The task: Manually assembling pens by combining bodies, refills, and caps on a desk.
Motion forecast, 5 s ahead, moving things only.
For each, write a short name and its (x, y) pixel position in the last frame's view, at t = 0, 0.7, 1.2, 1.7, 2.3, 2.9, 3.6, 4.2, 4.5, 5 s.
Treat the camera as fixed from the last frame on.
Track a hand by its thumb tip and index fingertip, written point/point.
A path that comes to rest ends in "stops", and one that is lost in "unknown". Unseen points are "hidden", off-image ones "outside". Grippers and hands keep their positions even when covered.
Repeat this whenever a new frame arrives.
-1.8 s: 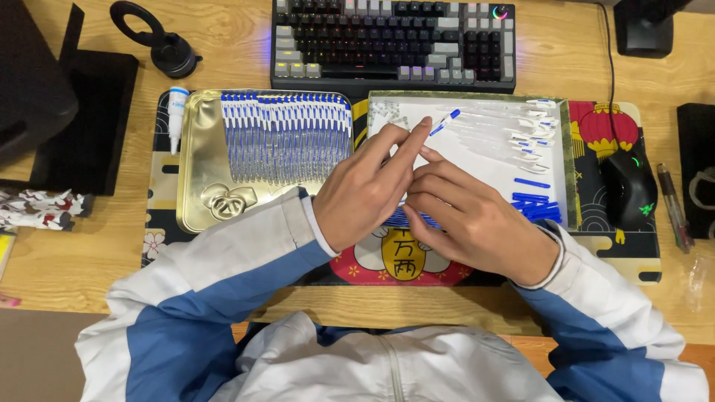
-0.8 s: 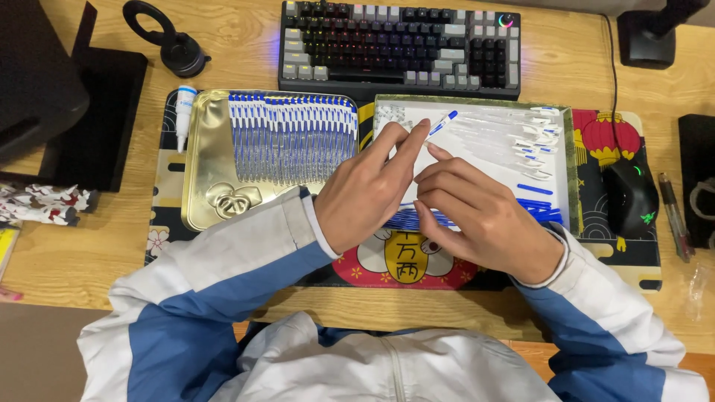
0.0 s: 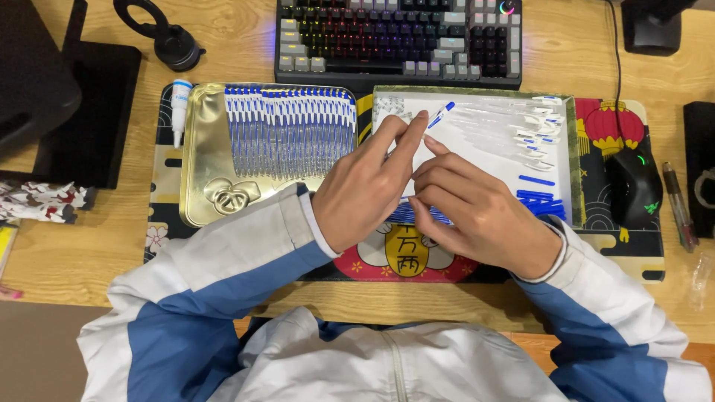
clear pen with white clip: (429, 127) (433, 134) (443, 161) (398, 158) (404, 168) (384, 143) (379, 121) (460, 138) (515, 112) (515, 120)
blue pen plunger: (448, 107) (448, 116) (483, 154) (527, 187) hidden hidden hidden hidden hidden hidden
thin blue ink refill: hidden hidden hidden (425, 154) (420, 168) (419, 148) (425, 177) (436, 193) stops
left hand: (396, 161)/(426, 118) (397, 159)/(432, 126) (404, 164)/(449, 148) (378, 169)/(406, 152) (375, 174)/(415, 159) (364, 152)/(405, 143) (376, 127)/(425, 93) (421, 149)/(465, 123) (418, 152)/(482, 143) (411, 161)/(461, 140)
right hand: (408, 200)/(420, 205) (443, 186)/(464, 216) (480, 151)/(494, 185) (540, 201)/(528, 183) (475, 183)/(467, 151) (441, 160)/(427, 150) (429, 172)/(423, 164) (460, 149)/(467, 132) (534, 121)/(544, 110) (536, 130)/(539, 119)

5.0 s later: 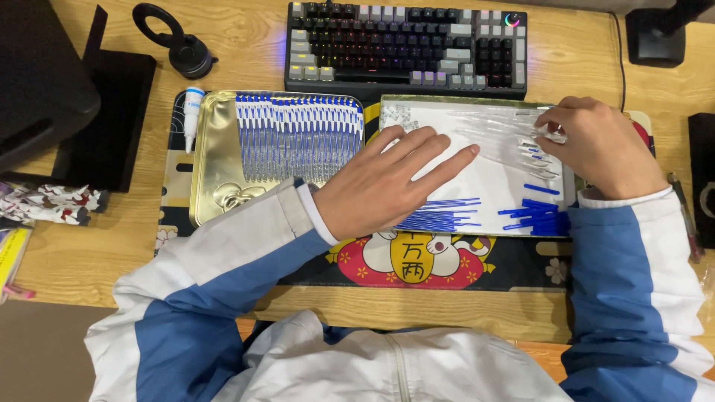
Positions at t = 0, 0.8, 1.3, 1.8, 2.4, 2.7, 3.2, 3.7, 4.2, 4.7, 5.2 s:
clear pen with white clip: (521, 130) (505, 130) (505, 130) (505, 130) hidden hidden hidden hidden hidden hidden hidden
clear pen with white clip: hidden hidden (240, 136) (236, 135) (301, 106) (397, 124) (415, 132) (414, 141) (411, 143) (413, 152) (403, 147)
blue pen plunger: hidden hidden hidden hidden (318, 68) (428, 96) (448, 103) (445, 108) (440, 114) (439, 122) (434, 122)
left hand: (418, 169)/(467, 149) (216, 108)/(203, 105) (224, 117)/(214, 120) (229, 121)/(225, 124) (303, 105)/(298, 101) (402, 131)/(394, 118) (419, 146)/(436, 110) (414, 153)/(434, 109) (412, 153)/(432, 115) (412, 167)/(431, 122) (406, 150)/(431, 121)
right hand: (541, 139)/(544, 129) (518, 127)/(527, 130) (522, 126)/(530, 133) (518, 130)/(525, 133) (455, 176)/(453, 165) (413, 204)/(413, 198) (416, 197)/(416, 191) (407, 201)/(416, 203) (406, 206)/(417, 210) (411, 210)/(419, 223) (408, 195)/(417, 207)

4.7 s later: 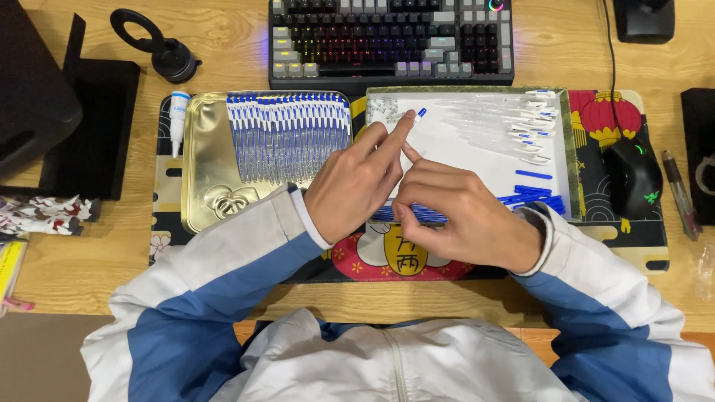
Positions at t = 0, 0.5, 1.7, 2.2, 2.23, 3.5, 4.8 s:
clear pen with white clip: (398, 145) (388, 140) (405, 136) (394, 161) (395, 162) (394, 171) (383, 180)
blue pen plunger: (421, 113) (417, 113) (437, 115) (456, 155) (457, 158) (523, 179) (518, 176)
left hand: (399, 160)/(414, 113) (392, 143)/(415, 112) (394, 146)/(423, 118) (384, 166)/(444, 148) (385, 169)/(444, 151) (395, 182)/(430, 165) (384, 183)/(418, 178)
right hand: (396, 203)/(405, 216) (394, 188)/(404, 200) (442, 110)/(438, 147) (487, 146)/(498, 167) (495, 144)/(504, 166) (538, 185)/(530, 172) (436, 202)/(428, 180)

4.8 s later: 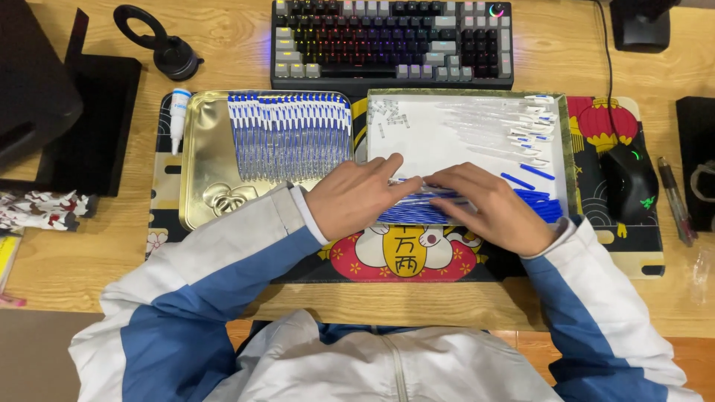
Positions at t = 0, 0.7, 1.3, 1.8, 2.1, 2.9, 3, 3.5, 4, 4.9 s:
clear pen with white clip: (382, 182) (374, 135) (368, 112) (451, 177) (506, 124) (510, 126) (510, 126) (506, 129) (506, 129) hidden
blue pen plunger: (537, 172) (537, 172) (537, 172) (537, 172) (537, 172) (537, 172) (537, 172) (531, 174) (534, 176) (519, 191)
thin blue ink refill: (416, 181) (438, 185) (432, 193) hidden hidden hidden hidden hidden hidden hidden
left hand: (383, 185)/(417, 181) (367, 148)/(391, 139) (355, 127)/(396, 94) (425, 181)/(478, 174) (443, 229)/(446, 187) (429, 226)/(407, 219) (428, 225)/(405, 218) (396, 208)/(385, 208) (348, 209)/(342, 221) (345, 193)/(337, 208)
right hand: (435, 204)/(428, 182) (438, 189)/(430, 182) (433, 196)/(427, 191) (458, 177)/(455, 168) (538, 121)/(537, 115) (545, 121)/(545, 116) (546, 120)/(545, 117) (550, 178)/(547, 167) (542, 186)/(540, 172) (514, 195)/(512, 186)

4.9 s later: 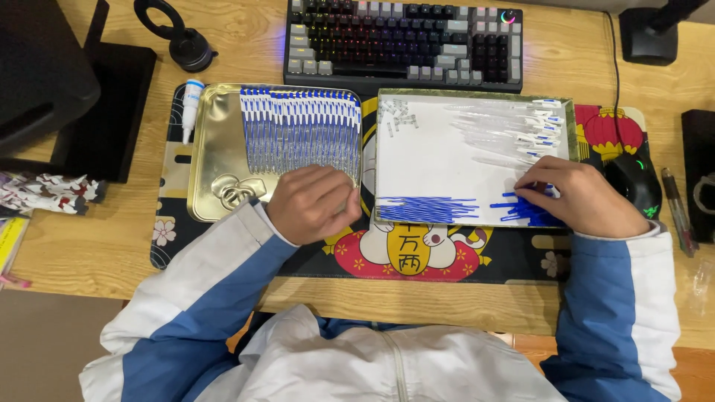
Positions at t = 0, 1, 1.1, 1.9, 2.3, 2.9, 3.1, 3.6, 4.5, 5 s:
clear pen with white clip: hidden (246, 134) (244, 134) (244, 134) (241, 134) (240, 134) (234, 133) (310, 136) (428, 126) (443, 136)
blue pen plunger: hidden hidden hidden hidden hidden hidden hidden (333, 109) (466, 94) (480, 106)
left hand: (354, 186)/(345, 201) (255, 129)/(237, 131) (249, 129)/(232, 125) (249, 125)/(236, 126) (235, 122)/(231, 126) (239, 127)/(228, 122) (234, 132)/(224, 145) (313, 136)/(312, 123) (413, 144)/(434, 110) (418, 151)/(445, 129)
right hand: (519, 197)/(517, 188) (513, 180)/(514, 176) (514, 179)/(514, 176) (515, 179)/(515, 175) (517, 180)/(515, 175) (518, 179)/(517, 174) (518, 180)/(516, 174) (448, 197)/(446, 198) (416, 198)/(426, 203) (498, 135)/(480, 187)

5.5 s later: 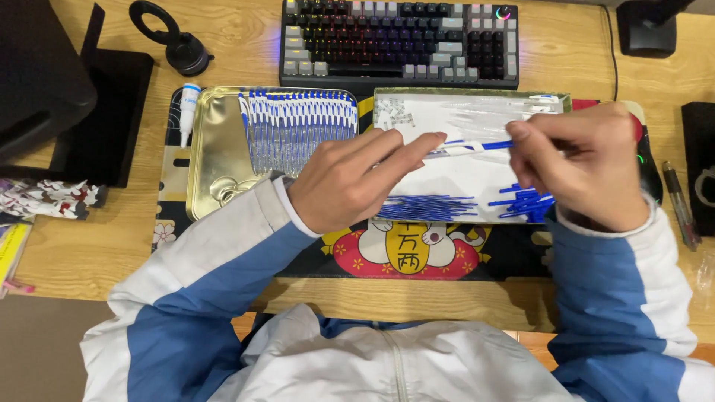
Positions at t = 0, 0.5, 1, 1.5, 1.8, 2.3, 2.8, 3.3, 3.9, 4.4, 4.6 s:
clear pen with white clip: (429, 153) (425, 171) (421, 169) (391, 162) (373, 156) (373, 115) (364, 108) (365, 101) (440, 146) (516, 115) (520, 116)
blue pen plunger: (500, 145) (533, 184) (519, 185) hidden hidden hidden hidden hidden hidden hidden hidden
thin blue ink refill: hidden (449, 170) (443, 168) (412, 163) (410, 156) (445, 122) (423, 173) (423, 184) stops
left hand: (408, 149)/(438, 136) (408, 174)/(434, 159) (409, 177)/(431, 159) (368, 169)/(413, 158) (364, 162)/(412, 156) (355, 131)/(396, 109) (348, 125)/(382, 96) (355, 111)/(384, 76) (407, 156)/(443, 133) (421, 202)/(412, 187) (417, 198)/(409, 189)
right hand: (507, 121)/(521, 179) (546, 198)/(533, 184) (514, 195)/(504, 180) (453, 191)/(439, 147) (433, 165)/(421, 158) (475, 134)/(466, 124) (453, 175)/(443, 165) (453, 185)/(447, 171) (457, 152)/(453, 145) (547, 123)/(549, 109) (581, 120)/(585, 108)

